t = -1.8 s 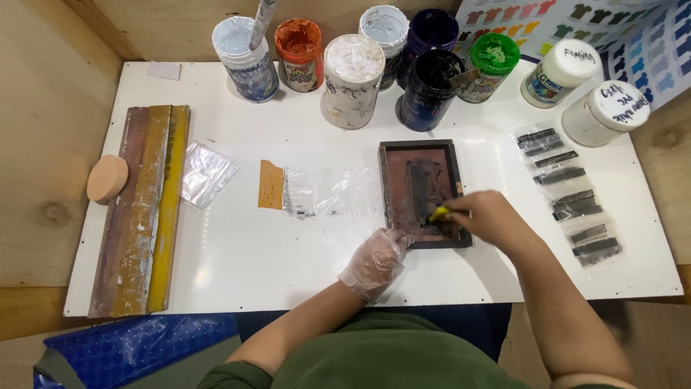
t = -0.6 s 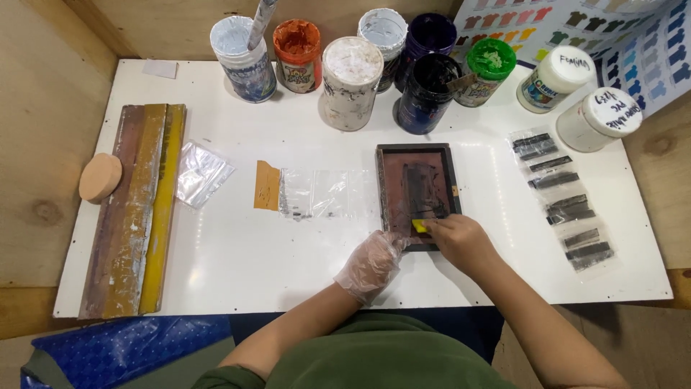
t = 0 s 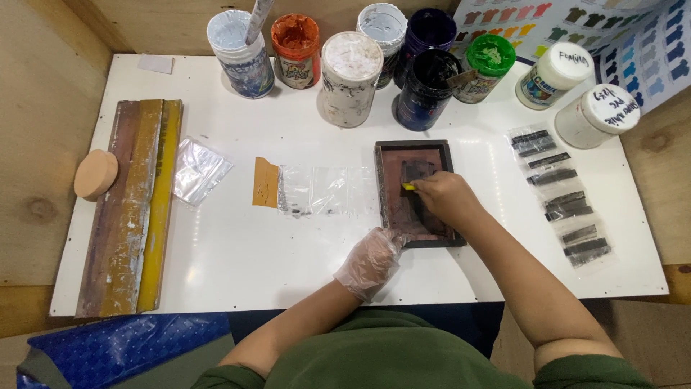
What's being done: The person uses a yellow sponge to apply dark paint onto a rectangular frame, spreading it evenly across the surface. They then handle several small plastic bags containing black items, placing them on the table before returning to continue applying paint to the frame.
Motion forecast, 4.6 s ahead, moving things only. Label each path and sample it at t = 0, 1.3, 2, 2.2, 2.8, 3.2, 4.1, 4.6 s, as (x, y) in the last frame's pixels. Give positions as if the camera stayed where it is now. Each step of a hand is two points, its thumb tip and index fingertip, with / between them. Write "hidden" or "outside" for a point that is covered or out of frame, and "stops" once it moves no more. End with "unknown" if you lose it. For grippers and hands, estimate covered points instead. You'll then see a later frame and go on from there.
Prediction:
small yellow squeegee: (410, 186) (413, 187) (444, 174) (444, 178) (424, 192) (413, 179) (418, 165) (417, 191)
right hand: (420, 190)/(417, 186) (423, 193)/(421, 186) (452, 180)/(454, 170) (453, 184)/(455, 174) (434, 194)/(432, 186) (421, 182)/(419, 180) (427, 168)/(427, 161) (424, 196)/(423, 186)

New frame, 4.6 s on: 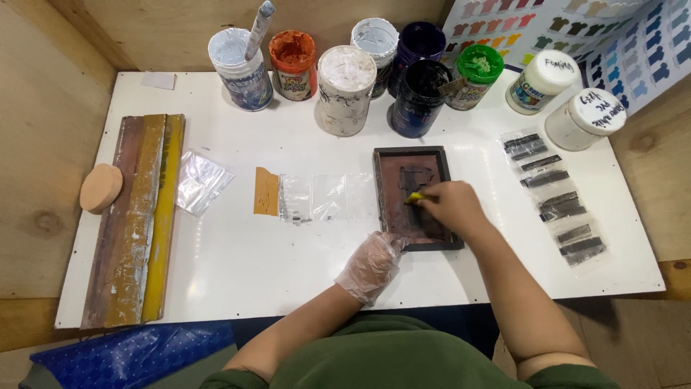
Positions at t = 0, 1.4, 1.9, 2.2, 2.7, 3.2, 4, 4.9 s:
small yellow squeegee: (416, 198) (475, 181) (468, 165) (466, 166) (464, 165) (507, 156) (554, 163) (569, 168)
rectangular wooden screen-printing frame: (418, 199) (419, 194) (416, 194) (414, 195) (419, 193) (457, 173) (493, 175) (500, 180)
left hand: (399, 259)/(399, 248) (400, 251)/(399, 246) (399, 252)/(402, 247) (394, 251)/(397, 233) (362, 226)/(360, 218) (335, 208)/(342, 208) (331, 212)/(332, 211) (311, 204)/(308, 203)
right hand: (423, 202)/(422, 193) (479, 191)/(487, 177) (448, 204)/(471, 167) (448, 204)/(468, 167) (450, 200)/(468, 165) (484, 188)/(513, 154) (526, 193)/(559, 164) (536, 198)/(572, 170)

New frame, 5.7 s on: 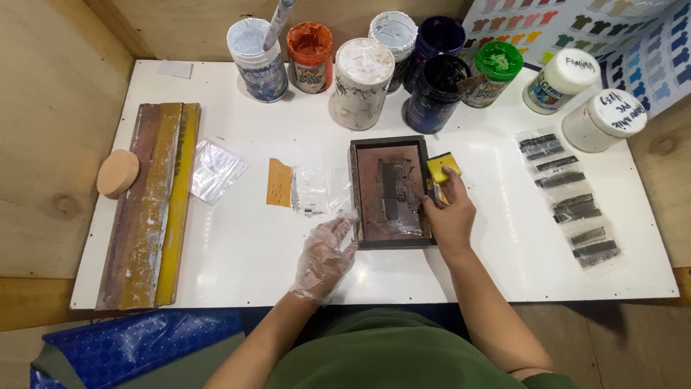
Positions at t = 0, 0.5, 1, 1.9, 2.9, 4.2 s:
small yellow squeegee: (443, 168) (448, 169) (448, 172) (487, 189) (477, 191) (483, 190)
rectangular wooden screen-printing frame: (393, 192) (392, 191) (390, 191) (367, 197) (390, 192) (395, 193)
left hand: (362, 239)/(351, 217) (366, 251)/(372, 230) (364, 247)/(364, 233) (346, 258)/(342, 248) (367, 247)/(366, 236) (379, 243)/(363, 226)
right hand: (424, 199)/(445, 165) (422, 199)/(450, 168) (423, 202)/(454, 175) (463, 217)/(487, 195) (458, 218)/(478, 195) (465, 215)/(482, 194)

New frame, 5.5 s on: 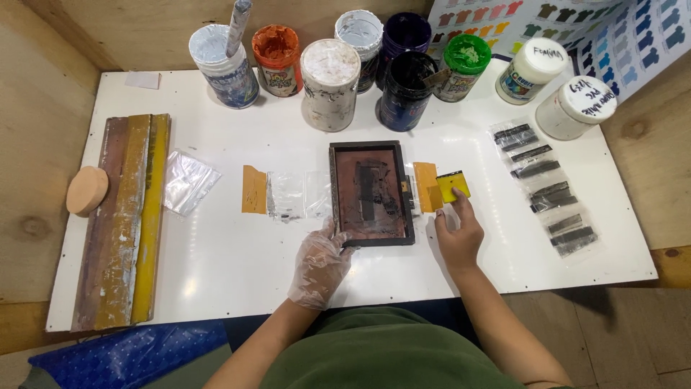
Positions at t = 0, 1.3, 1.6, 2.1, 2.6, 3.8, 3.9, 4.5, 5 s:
small yellow squeegee: (452, 186) (372, 196) (371, 210) (367, 204) (373, 200) (440, 193) (441, 194) (454, 197) (463, 195)
left hand: (362, 250)/(352, 234) (353, 254)/(354, 241) (353, 259)/(356, 241) (357, 268)/(361, 244) (352, 268)/(356, 245) (357, 259)/(359, 235) stops
right hand: (438, 213)/(453, 191) (379, 198)/(379, 190) (377, 213)/(375, 204) (376, 204)/(373, 196) (377, 202)/(375, 193) (448, 195)/(449, 186) (449, 196)/(450, 187) (460, 201)/(463, 192) (470, 199)/(471, 189)

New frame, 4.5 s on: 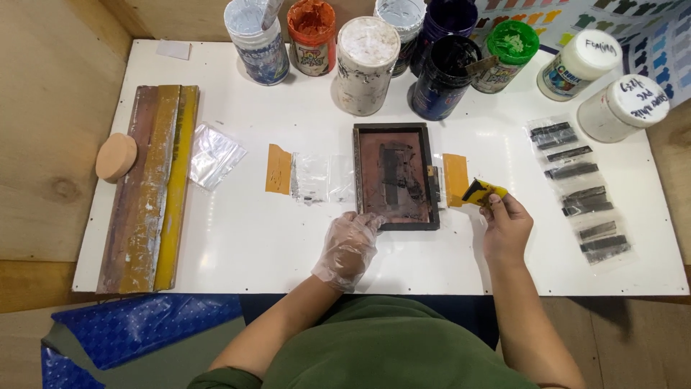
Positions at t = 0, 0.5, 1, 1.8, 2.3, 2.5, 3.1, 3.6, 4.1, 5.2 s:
small yellow squeegee: (484, 193) (495, 192) (491, 191) (498, 193) (504, 195) (504, 193) (452, 159) (430, 161) (401, 161) (390, 170)
right hand: (491, 198)/(494, 189) (502, 196)/(504, 187) (499, 195)/(501, 185) (505, 197)/(509, 188) (512, 199)/(515, 190) (512, 197)/(515, 188) (457, 162)/(461, 155) (429, 166)/(439, 158) (408, 165)/(409, 158) (388, 174)/(390, 177)

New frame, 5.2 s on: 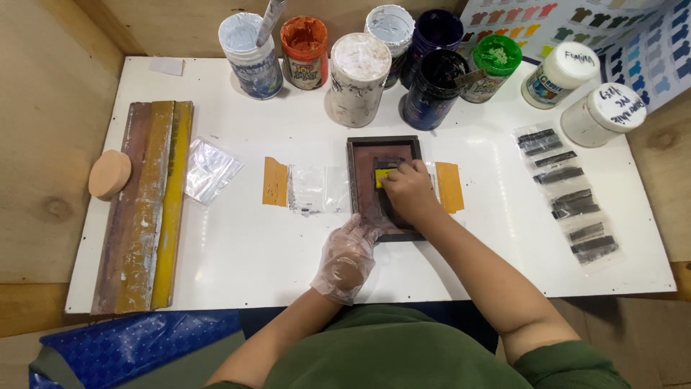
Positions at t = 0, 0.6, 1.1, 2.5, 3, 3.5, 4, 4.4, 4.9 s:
small yellow squeegee: (384, 178) (393, 183) (410, 192) (390, 206) (391, 178) (385, 186) (381, 178) (386, 210) (383, 182)
right hand: (383, 182)/(385, 184) (400, 186)/(397, 181) (416, 189)/(416, 182) (394, 206)/(393, 201) (397, 182)/(396, 173) (390, 189)/(388, 183) (387, 182)/(385, 178) (393, 214)/(390, 212) (387, 187)/(387, 188)

